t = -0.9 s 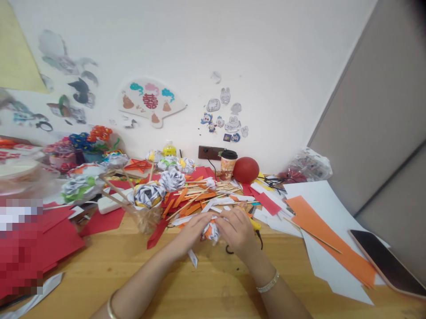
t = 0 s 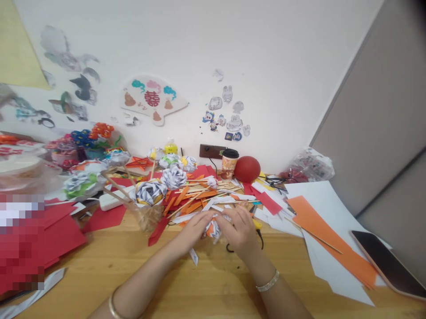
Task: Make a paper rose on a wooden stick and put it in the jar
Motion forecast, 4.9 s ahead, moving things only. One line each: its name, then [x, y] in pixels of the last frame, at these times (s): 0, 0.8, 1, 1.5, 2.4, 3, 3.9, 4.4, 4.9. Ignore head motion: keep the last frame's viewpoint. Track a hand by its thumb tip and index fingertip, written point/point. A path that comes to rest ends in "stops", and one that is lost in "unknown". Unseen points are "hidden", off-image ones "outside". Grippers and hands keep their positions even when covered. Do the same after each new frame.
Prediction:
left hand: [213, 214]/[221, 215] [213, 217]/[221, 223] [213, 218]/[220, 223] [212, 214]/[218, 223] [213, 215]/[219, 225] [215, 217]/[220, 231] [212, 214]/[219, 220] [211, 209]/[211, 223] [212, 208]/[218, 212]

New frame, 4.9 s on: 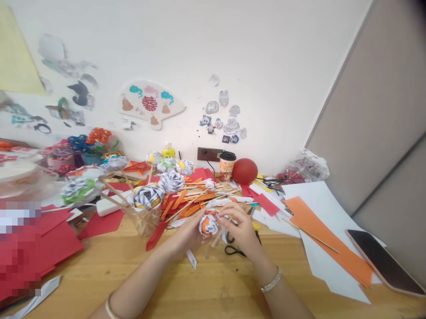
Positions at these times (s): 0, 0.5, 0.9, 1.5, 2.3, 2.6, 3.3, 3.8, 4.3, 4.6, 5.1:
white and orange paper rose: [209, 225] [209, 227] [209, 228] [210, 226] [210, 230] [211, 231] [212, 235] [213, 230] [208, 228] stops
right hand: [221, 219]/[218, 218] [217, 223]/[214, 224] [217, 220]/[216, 224] [219, 220]/[214, 222] [218, 223]/[215, 224] [218, 222]/[216, 223] [215, 227]/[219, 223] [219, 221]/[217, 217] [217, 225]/[215, 226] stops

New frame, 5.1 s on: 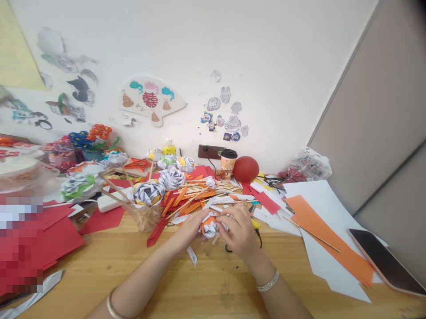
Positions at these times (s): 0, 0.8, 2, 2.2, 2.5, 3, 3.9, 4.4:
left hand: [212, 213]/[219, 219] [211, 214]/[216, 220] [210, 215]/[217, 216] [211, 214]/[217, 216] [212, 215]/[218, 220] [211, 214]/[217, 222] [212, 212]/[221, 214] [212, 215]/[209, 228]
right hand: [220, 223]/[216, 223] [219, 222]/[217, 222] [219, 222]/[214, 223] [219, 221]/[216, 223] [220, 220]/[218, 219] [219, 219]/[215, 220] [223, 212]/[224, 215] [215, 222]/[211, 223]

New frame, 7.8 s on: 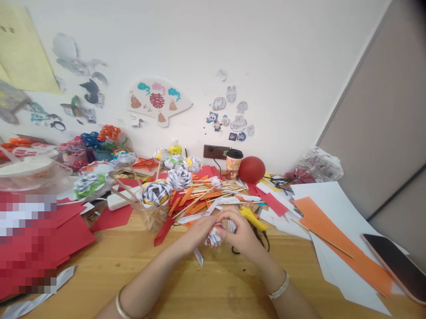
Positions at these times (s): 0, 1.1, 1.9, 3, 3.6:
left hand: [215, 227]/[226, 223] [214, 221]/[214, 232] [215, 222]/[220, 232] [212, 227]/[222, 226] [209, 224]/[218, 224]

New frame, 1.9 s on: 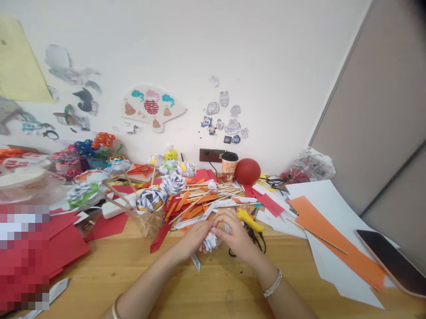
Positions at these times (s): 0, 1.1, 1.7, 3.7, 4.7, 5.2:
white and orange paper rose: [209, 240] [209, 238] [207, 233] [207, 235] [215, 222] [216, 216]
left hand: [212, 226]/[217, 235] [209, 231]/[219, 229] [206, 227]/[214, 227] [211, 219]/[216, 226] [210, 213]/[218, 212] [216, 217]/[215, 208]
right hand: [212, 229]/[214, 229] [215, 227]/[215, 226] [215, 229]/[213, 230] [217, 229]/[211, 230] [225, 216]/[224, 220] [225, 217]/[223, 218]

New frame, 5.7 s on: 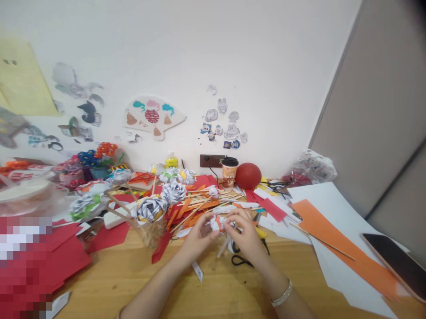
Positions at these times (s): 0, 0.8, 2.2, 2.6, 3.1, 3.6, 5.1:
left hand: [220, 231]/[217, 218] [219, 228]/[215, 214] [219, 228]/[215, 215] [220, 229]/[218, 217] [220, 228]/[217, 216] [220, 230]/[217, 215] [210, 220]/[218, 212]

